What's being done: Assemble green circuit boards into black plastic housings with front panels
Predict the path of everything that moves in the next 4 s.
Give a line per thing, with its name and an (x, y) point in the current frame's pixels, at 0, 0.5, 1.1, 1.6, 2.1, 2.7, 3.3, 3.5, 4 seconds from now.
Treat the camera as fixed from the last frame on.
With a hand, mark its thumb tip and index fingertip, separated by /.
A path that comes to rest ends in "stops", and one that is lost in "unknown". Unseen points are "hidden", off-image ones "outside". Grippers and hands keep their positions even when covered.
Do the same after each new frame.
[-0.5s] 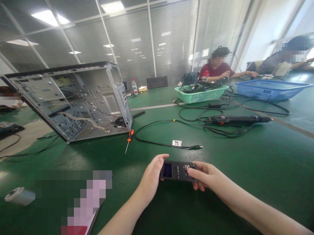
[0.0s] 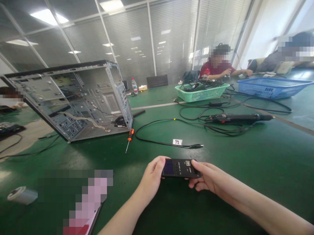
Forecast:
black plastic housing with front panel: (180, 169) (181, 165) (182, 168) (182, 167) (182, 164) (181, 163) (183, 171) (185, 178) (184, 169)
left hand: (165, 156)/(172, 164) (172, 164)/(172, 157) (175, 178)/(174, 162) (174, 175)/(170, 157) (173, 173)/(169, 165) (171, 172)/(168, 160) (175, 175)/(170, 159) (172, 168)/(171, 165) (176, 178)/(172, 161)
right hand: (190, 161)/(185, 171) (192, 176)/(186, 160) (195, 174)/(189, 158) (196, 172)/(190, 158) (196, 170)/(193, 162) (199, 171)/(200, 174) (194, 174)/(192, 158) (191, 174)/(189, 170) (192, 172)/(185, 157)

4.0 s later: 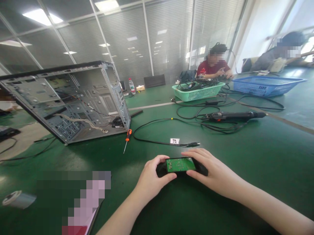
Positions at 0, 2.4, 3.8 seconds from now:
left hand: (173, 176)/(170, 160) (172, 179)/(171, 162) (163, 158)/(163, 178)
right hand: (189, 170)/(182, 155) (228, 174)/(223, 149) (193, 159)/(201, 179)

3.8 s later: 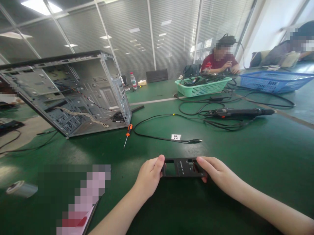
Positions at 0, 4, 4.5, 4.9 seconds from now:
left hand: (163, 154)/(163, 174) (165, 163)/(170, 160) (165, 164)/(171, 161) (167, 162)/(172, 161)

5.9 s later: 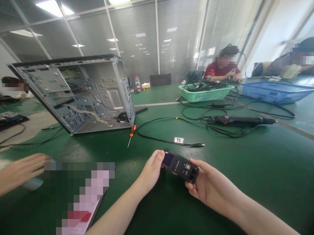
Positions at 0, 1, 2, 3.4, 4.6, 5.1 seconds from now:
black plastic housing with front panel: (180, 167) (177, 165) (178, 159) (184, 157) (181, 165) (174, 168)
left hand: (163, 149)/(168, 158) (164, 155)/(167, 151) (174, 169)/(171, 157) (162, 164)/(174, 154) (176, 176)/(174, 159) (177, 175)/(175, 160)
right hand: (186, 161)/(185, 167) (184, 167)/(191, 165) (185, 165)/(185, 148) (196, 164)/(190, 153) (191, 160)/(189, 159) (177, 167)/(171, 157)

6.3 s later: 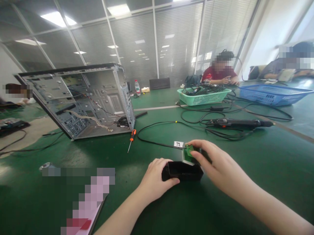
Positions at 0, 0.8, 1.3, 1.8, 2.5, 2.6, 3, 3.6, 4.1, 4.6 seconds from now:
black plastic housing with front panel: (182, 172) (184, 171) (183, 171) (182, 169) (182, 167) (181, 167) (180, 167) (180, 167) (179, 166) (179, 164)
left hand: (178, 182)/(175, 165) (178, 182)/(175, 166) (179, 182)/(175, 167) (177, 176)/(173, 163) (164, 155)/(173, 166) (163, 155)/(172, 165) (162, 154)/(170, 166) (172, 169)/(168, 153) stops

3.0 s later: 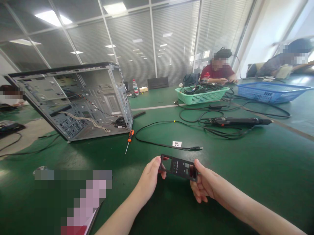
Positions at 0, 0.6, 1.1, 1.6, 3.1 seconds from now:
left hand: (159, 156)/(169, 167) (170, 170)/(166, 154) (169, 169)/(164, 153) (170, 170)/(165, 153) (167, 170)/(165, 153)
right hand: (195, 158)/(196, 187) (193, 160)/(192, 182) (195, 159)/(194, 184) (193, 159)/(190, 174) unknown

